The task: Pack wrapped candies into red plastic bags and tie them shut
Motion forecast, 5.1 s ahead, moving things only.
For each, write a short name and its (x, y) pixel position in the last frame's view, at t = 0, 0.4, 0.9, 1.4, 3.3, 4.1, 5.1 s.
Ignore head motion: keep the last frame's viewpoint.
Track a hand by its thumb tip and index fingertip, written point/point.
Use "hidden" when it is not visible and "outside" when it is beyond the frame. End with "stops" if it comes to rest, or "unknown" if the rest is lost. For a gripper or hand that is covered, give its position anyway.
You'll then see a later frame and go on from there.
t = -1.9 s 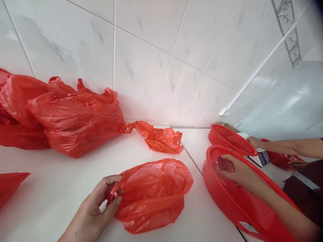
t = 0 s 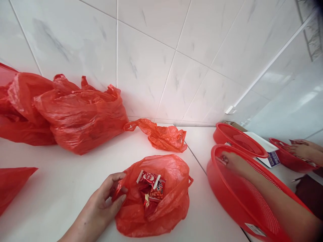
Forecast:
red plastic bag: (154, 196) (154, 197) (151, 194) (152, 195) (145, 194) (151, 190) (161, 185)
red and white wrapped candies: hidden (190, 156) (143, 170) (143, 170) hidden hidden hidden
left hand: (125, 191)/(125, 178) (125, 191)/(127, 176) (127, 191)/(126, 176) (126, 190)/(126, 175) (154, 173)/(155, 164) (140, 162)/(140, 169) (152, 200)/(159, 166)

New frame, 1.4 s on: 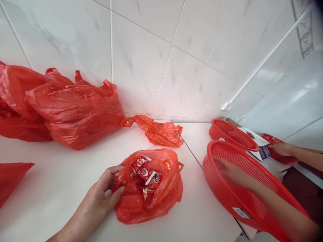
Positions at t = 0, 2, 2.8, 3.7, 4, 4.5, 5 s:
red plastic bag: (149, 186) (141, 181) (148, 180) (157, 177) (156, 177) outside outside
left hand: (124, 182)/(124, 169) (149, 161)/(150, 152) (137, 154)/(137, 161) (148, 190)/(155, 158) (137, 189)/(149, 174) outside outside
right hand: (222, 164)/(219, 160) (136, 152)/(135, 169) (152, 154)/(142, 146) (168, 131)/(166, 129) (169, 133)/(168, 130) (169, 133)/(169, 131) (159, 144)/(157, 139)

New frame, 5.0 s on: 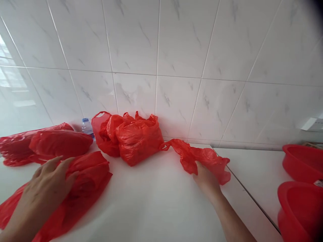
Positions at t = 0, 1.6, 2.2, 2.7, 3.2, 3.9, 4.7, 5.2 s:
red plastic bag: (199, 159) (171, 173) (160, 174) (170, 185) (175, 173) (165, 176) (161, 179) (168, 194)
left hand: (79, 167)/(79, 158) (149, 166)/(151, 165) (140, 168)/(139, 166) (165, 193)/(164, 174) (163, 188)/(164, 182) (147, 177)/(145, 176) (153, 167)/(159, 165) (143, 154)/(148, 154)
right hand: (196, 172)/(195, 166) (197, 166)/(194, 166) (182, 180)/(179, 168) (193, 181)/(195, 185) (203, 175)/(202, 176) (204, 172)/(198, 172) (213, 163)/(213, 162) unknown

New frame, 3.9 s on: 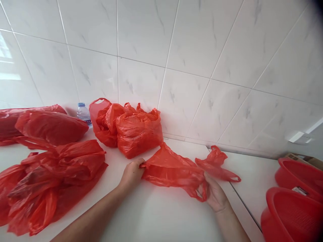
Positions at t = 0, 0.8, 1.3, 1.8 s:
red plastic bag: (174, 173) (179, 176) (175, 189) (175, 210)
left hand: (145, 171)/(144, 170) (154, 162)/(159, 161) (146, 148)/(151, 148) (157, 216)/(173, 201)
right hand: (203, 171)/(196, 171) (214, 164)/(212, 162) unknown

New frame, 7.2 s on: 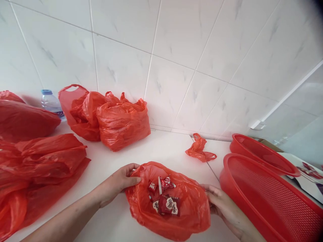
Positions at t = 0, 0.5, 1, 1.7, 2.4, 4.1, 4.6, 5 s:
red plastic bag: (169, 202) (171, 159) (173, 176) (179, 175) (177, 182) (151, 186) hidden hidden
red plastic bag: (198, 149) (198, 149) (198, 149) (198, 149) (198, 149) (198, 149) (207, 146) (195, 146)
handful of red wrapped candies: (164, 196) (168, 158) (167, 168) hidden hidden hidden hidden hidden
left hand: (144, 175)/(145, 172) (146, 134)/(140, 117) (144, 143)/(146, 132) (163, 158)/(164, 167) (168, 158)/(168, 164) (144, 177)/(155, 181) unknown
right hand: (203, 187)/(197, 188) (224, 135)/(222, 136) (204, 137)/(191, 135) (184, 141)/(169, 149) (185, 150)/(167, 163) (181, 149)/(179, 154) (194, 150)/(196, 144) (180, 161)/(178, 156)

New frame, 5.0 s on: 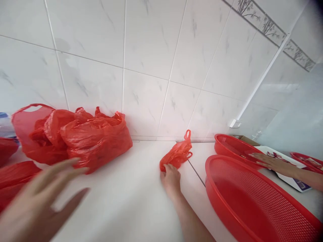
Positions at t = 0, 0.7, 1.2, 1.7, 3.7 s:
red plastic bag: (177, 154) (140, 168) (142, 158) (170, 180) (159, 180)
right hand: (165, 172)/(163, 167) (143, 199)/(143, 191) (163, 177)/(166, 166) (167, 172)/(163, 177) (182, 166)/(176, 170)

